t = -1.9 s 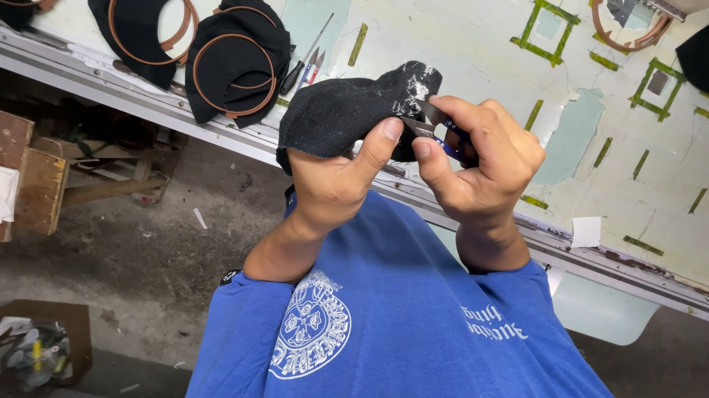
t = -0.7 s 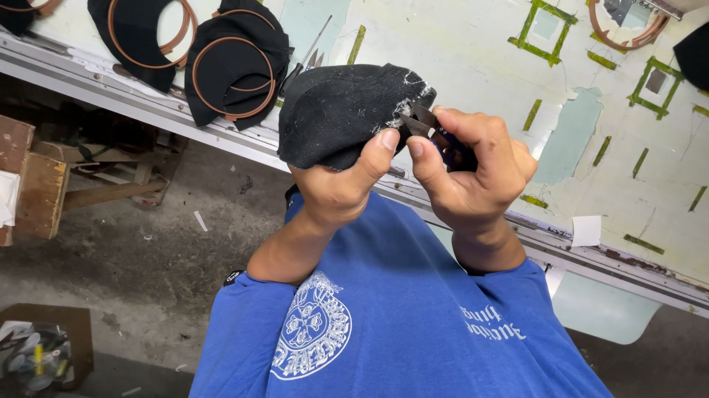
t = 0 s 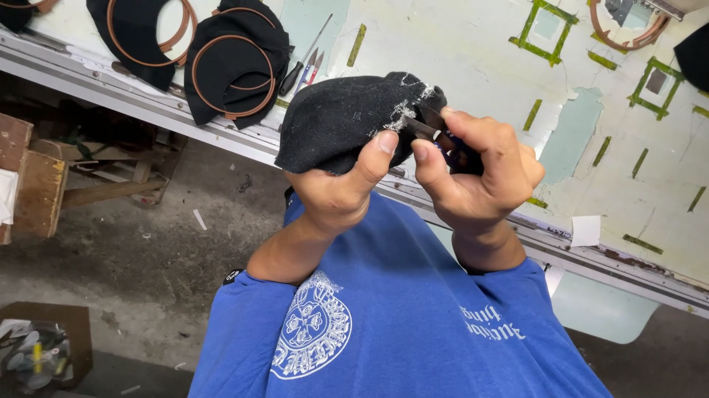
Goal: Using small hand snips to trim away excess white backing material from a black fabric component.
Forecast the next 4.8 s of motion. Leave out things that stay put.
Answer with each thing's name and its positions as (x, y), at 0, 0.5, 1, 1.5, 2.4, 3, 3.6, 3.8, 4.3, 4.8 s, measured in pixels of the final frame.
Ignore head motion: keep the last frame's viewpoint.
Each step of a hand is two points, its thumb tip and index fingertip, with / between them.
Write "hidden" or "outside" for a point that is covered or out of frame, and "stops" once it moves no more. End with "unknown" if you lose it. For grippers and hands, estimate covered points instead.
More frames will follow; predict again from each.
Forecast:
black fabric piece with white backing: (352, 116) (351, 119) (348, 119) (345, 118) (339, 113) (358, 94) (335, 120) (333, 125) stops
dark blue hand snips: (443, 137) (455, 122) (443, 135) (440, 133) (472, 108) (435, 111) (435, 130) (434, 132) (447, 123) (434, 135)
left hand: (389, 127)/(385, 132) (386, 124)/(385, 125) (387, 127)/(386, 123) (374, 122)/(370, 124) (376, 139)/(368, 154) (390, 120)/(402, 96) (391, 113)/(396, 120) (391, 118)/(393, 120) (387, 118)/(392, 119) (386, 117)/(392, 122)
right hand: (420, 142)/(451, 119) (431, 123)/(465, 105) (416, 137)/(451, 118) (418, 138)/(452, 115) (450, 121)/(475, 86) (412, 105)/(416, 104) (412, 130)/(432, 105) (411, 131)/(431, 108) (426, 125)/(446, 99) (415, 133)/(432, 113)

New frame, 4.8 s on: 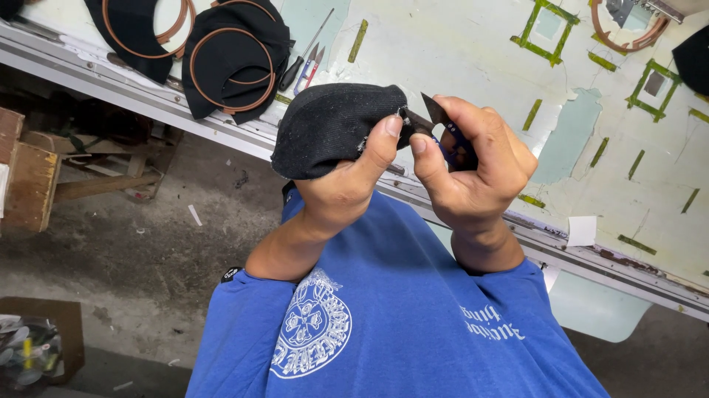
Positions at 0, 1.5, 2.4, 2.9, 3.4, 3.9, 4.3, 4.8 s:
black fabric piece with white backing: (336, 124) (352, 123) (368, 113) (360, 112) (358, 112) (358, 106) (357, 109) (354, 111)
dark blue hand snips: (442, 133) (456, 145) (494, 83) (461, 128) (456, 128) (451, 116) (456, 127) (454, 131)
left hand: (394, 113)/(400, 119) (408, 122)/(417, 124) (413, 112)/(405, 143) (412, 113)/(409, 138) (410, 116)/(403, 141) (409, 102)/(410, 118) (405, 107)/(407, 122) (407, 113)/(411, 130)
right hand: (422, 131)/(440, 110) (431, 122)/(434, 116) (476, 74)/(471, 75) (434, 126)/(454, 107) (431, 123)/(450, 108) (432, 107)/(449, 97) (433, 128)/(444, 112) (429, 127)/(450, 112)

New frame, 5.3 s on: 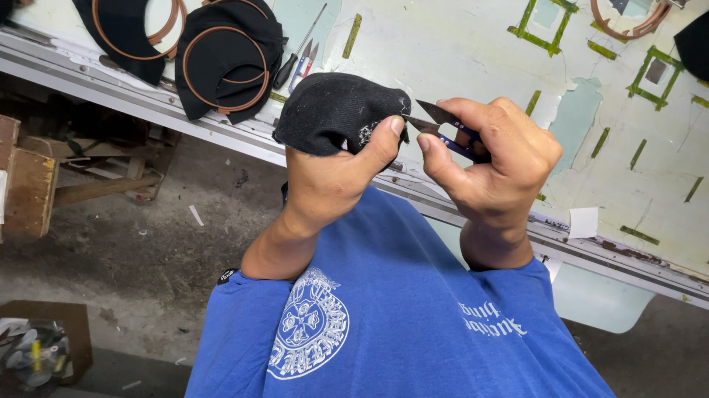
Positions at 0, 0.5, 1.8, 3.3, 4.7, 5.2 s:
black fabric piece with white backing: (343, 111) (346, 112) (345, 105) (344, 114) (361, 117) (350, 112)
dark blue hand snips: (448, 130) (445, 128) (450, 129) (452, 138) (483, 82) (451, 123)
left hand: (397, 113)/(392, 136) (400, 115)/(396, 136) (396, 116)/(394, 128) (396, 123)/(399, 133) (414, 134)/(416, 137) (395, 112)/(393, 132)
right hand: (422, 126)/(444, 110) (421, 127)/(438, 110) (424, 133)/(440, 110) (426, 136)/(443, 118) (461, 82)/(461, 91) (425, 126)/(446, 112)

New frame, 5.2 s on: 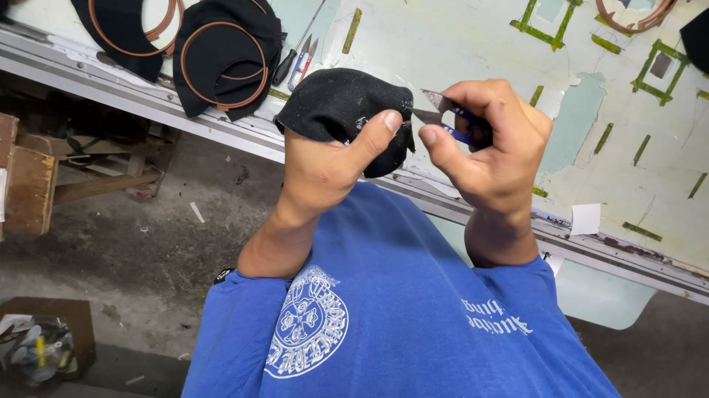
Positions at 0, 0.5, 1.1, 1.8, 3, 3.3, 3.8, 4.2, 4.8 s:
black fabric piece with white backing: (348, 107) (348, 105) (346, 105) (348, 105) (361, 101) (357, 94) (350, 101) stops
dark blue hand snips: (452, 118) (454, 111) (443, 120) (450, 115) (470, 111) (450, 132) (442, 134) stops
left hand: (394, 107)/(392, 128) (398, 106)/(393, 127) (400, 100)/(402, 107) (400, 100)/(404, 106) (394, 116)/(386, 98) (399, 112)/(392, 96) (389, 110)/(389, 98) (399, 106)/(397, 104) (397, 109)/(402, 105)
right hand: (425, 121)/(446, 107) (429, 105)/(454, 96) (421, 120)/(445, 110) (427, 115)/(455, 103) (446, 122)/(459, 88) (427, 136)/(453, 108) (423, 139)/(452, 114) (425, 135)/(458, 112) (427, 131)/(456, 108)

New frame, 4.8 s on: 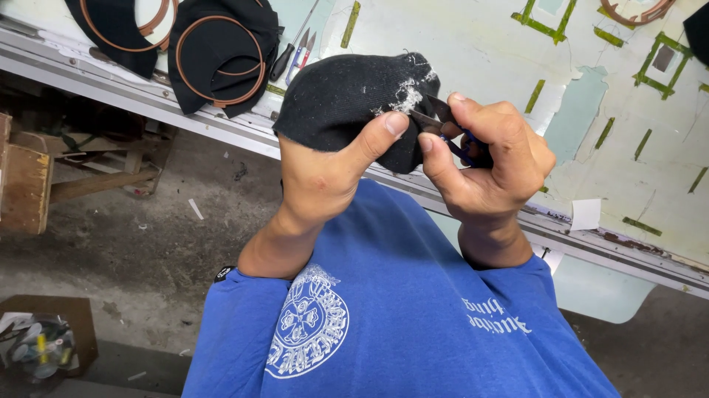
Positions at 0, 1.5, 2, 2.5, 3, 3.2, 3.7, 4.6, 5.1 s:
dark blue hand snips: (448, 128) (443, 134) (443, 135) (469, 110) (441, 135) (441, 133) (445, 135) (449, 140) (437, 141)
left hand: (400, 107)/(404, 103) (390, 109)/(389, 121) (396, 116)/(394, 109) (404, 130)/(412, 118) (391, 115)/(391, 112) (393, 113)/(393, 110) (399, 114)/(398, 106) (400, 124)/(413, 108) (401, 119)/(403, 120)
right hand: (430, 129)/(459, 105) (429, 132)/(449, 116) (425, 135)/(450, 113) (455, 93)/(465, 74) (421, 138)/(449, 113) (422, 134)/(449, 112) (424, 137)/(453, 116) (430, 138)/(455, 116) (421, 138)/(432, 111)

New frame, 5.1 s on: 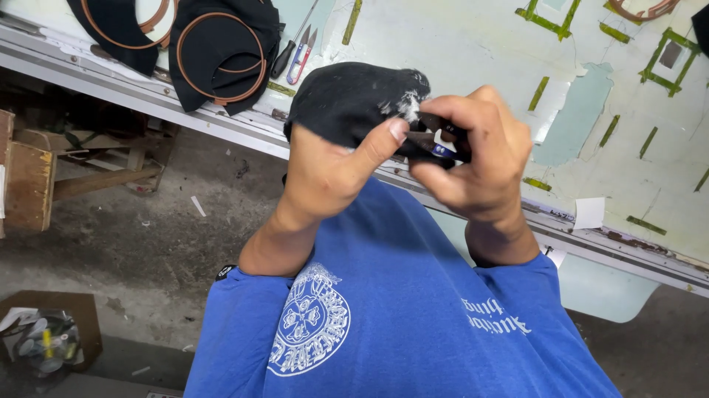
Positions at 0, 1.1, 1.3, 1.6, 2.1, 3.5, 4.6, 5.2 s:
black fabric piece with white backing: (359, 104) (397, 90) (405, 91) (399, 90) (364, 81) (359, 82) (373, 95) (387, 91)
dark blue hand snips: (439, 139) (488, 132) (459, 98) (457, 86) (456, 126) (437, 140) (444, 152) (445, 150)
left hand: (402, 117)/(404, 118) (373, 58)/(360, 69) (375, 77)/(369, 88) (399, 110)/(406, 90) (396, 121)/(391, 112) (383, 128)/(376, 135) (387, 145)/(386, 139) (388, 144)/(387, 138)
right hand: (423, 137)/(434, 109) (450, 126)/(470, 110) (429, 92)/(445, 79) (423, 88)/(438, 70) (432, 129)/(458, 94) (417, 137)/(438, 120) (422, 158)/(453, 130) (420, 154)/(451, 128)

